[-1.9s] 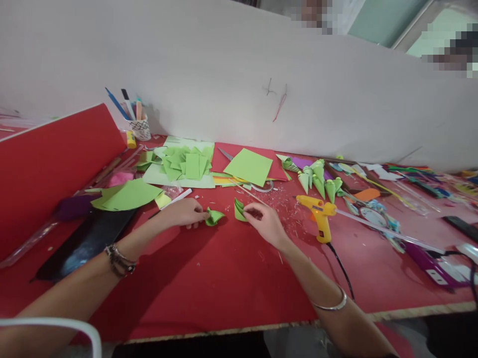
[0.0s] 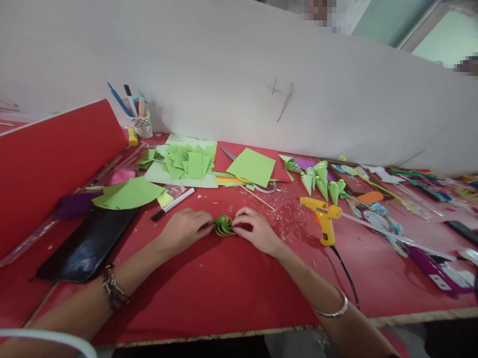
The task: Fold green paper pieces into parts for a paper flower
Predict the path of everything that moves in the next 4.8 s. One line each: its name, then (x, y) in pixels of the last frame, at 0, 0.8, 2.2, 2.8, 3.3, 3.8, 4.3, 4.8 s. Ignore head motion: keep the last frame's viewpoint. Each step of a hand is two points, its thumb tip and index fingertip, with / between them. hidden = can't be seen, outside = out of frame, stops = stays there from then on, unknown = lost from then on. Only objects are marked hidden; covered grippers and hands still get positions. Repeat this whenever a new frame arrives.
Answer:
left hand: (213, 225)/(206, 229) (213, 222)/(211, 219) (213, 221)/(224, 223) (213, 223)/(223, 225) (213, 224)/(221, 225) (212, 224)/(219, 226) (212, 225)/(218, 228) (213, 222)/(223, 217)
right hand: (234, 228)/(231, 229) (240, 217)/(229, 219) (231, 226)/(228, 226) (231, 226)/(228, 226) (231, 227)/(228, 229) (232, 230)/(229, 232) (235, 233)/(230, 235) (235, 225)/(232, 227)

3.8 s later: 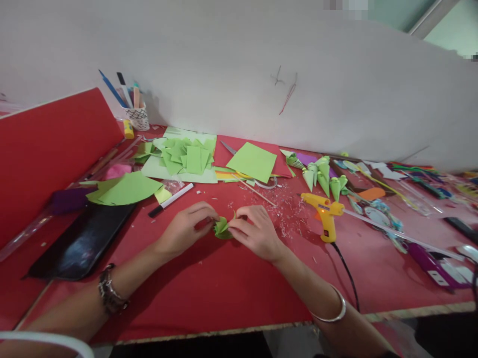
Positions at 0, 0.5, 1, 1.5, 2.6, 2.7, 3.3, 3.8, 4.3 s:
left hand: (211, 221)/(218, 222) (211, 222)/(218, 225) (212, 219)/(223, 214) (217, 226)/(219, 218) (218, 233)/(223, 225) stops

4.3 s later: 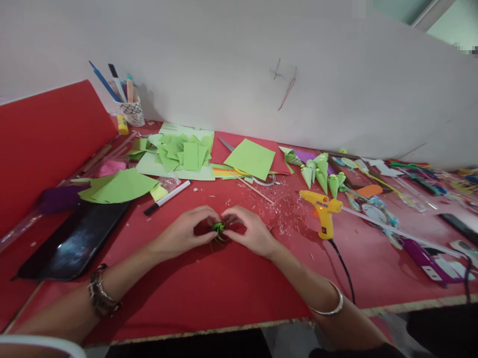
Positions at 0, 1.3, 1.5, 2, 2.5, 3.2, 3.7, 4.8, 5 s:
left hand: (217, 232)/(222, 226) (210, 221)/(214, 221) (209, 228)/(213, 218) (214, 234)/(213, 228) (214, 231)/(208, 231) (216, 231)/(225, 223) (215, 229)/(221, 229) (215, 228)/(216, 232) (215, 229)/(216, 233)
right hand: (225, 232)/(221, 220) (226, 235)/(223, 229) (225, 238)/(222, 228) (224, 234)/(228, 235) (223, 236)/(225, 236) (226, 234)/(226, 228) (227, 232)/(227, 232) (226, 233)/(224, 235) (226, 232)/(225, 236)

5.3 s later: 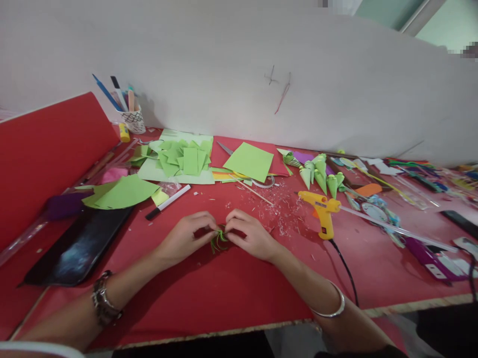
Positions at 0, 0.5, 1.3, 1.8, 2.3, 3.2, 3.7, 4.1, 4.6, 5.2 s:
left hand: (216, 231)/(218, 235) (217, 232)/(219, 235) (217, 233)/(219, 236) (217, 232)/(218, 235) (217, 230)/(221, 229) (210, 225)/(215, 224) (219, 237)/(225, 226) (220, 238)/(224, 229) unknown

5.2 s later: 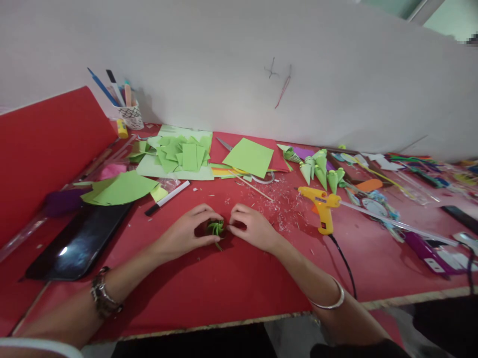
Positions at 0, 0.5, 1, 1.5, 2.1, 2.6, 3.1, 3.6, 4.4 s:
left hand: (219, 237)/(223, 222) (216, 228)/(220, 217) (217, 228)/(220, 218) (217, 234)/(221, 217) (218, 237)/(223, 216) (213, 234)/(224, 218) (214, 235)/(225, 219) (214, 234)/(226, 220) (217, 237)/(226, 220)
right hand: (230, 227)/(232, 228) (225, 240)/(223, 239) (222, 240)/(220, 238) (222, 235)/(222, 235) (221, 237)/(218, 237) (222, 236)/(220, 237) stops

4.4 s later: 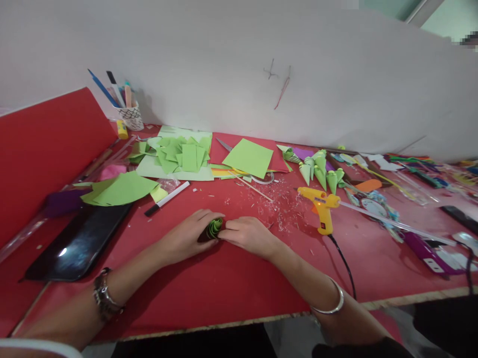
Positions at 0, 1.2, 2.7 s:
left hand: (217, 238)/(226, 220) (214, 240)/(222, 218) (217, 236)/(213, 231)
right hand: (224, 237)/(222, 238) (218, 247)/(214, 207) (220, 239)/(217, 228)

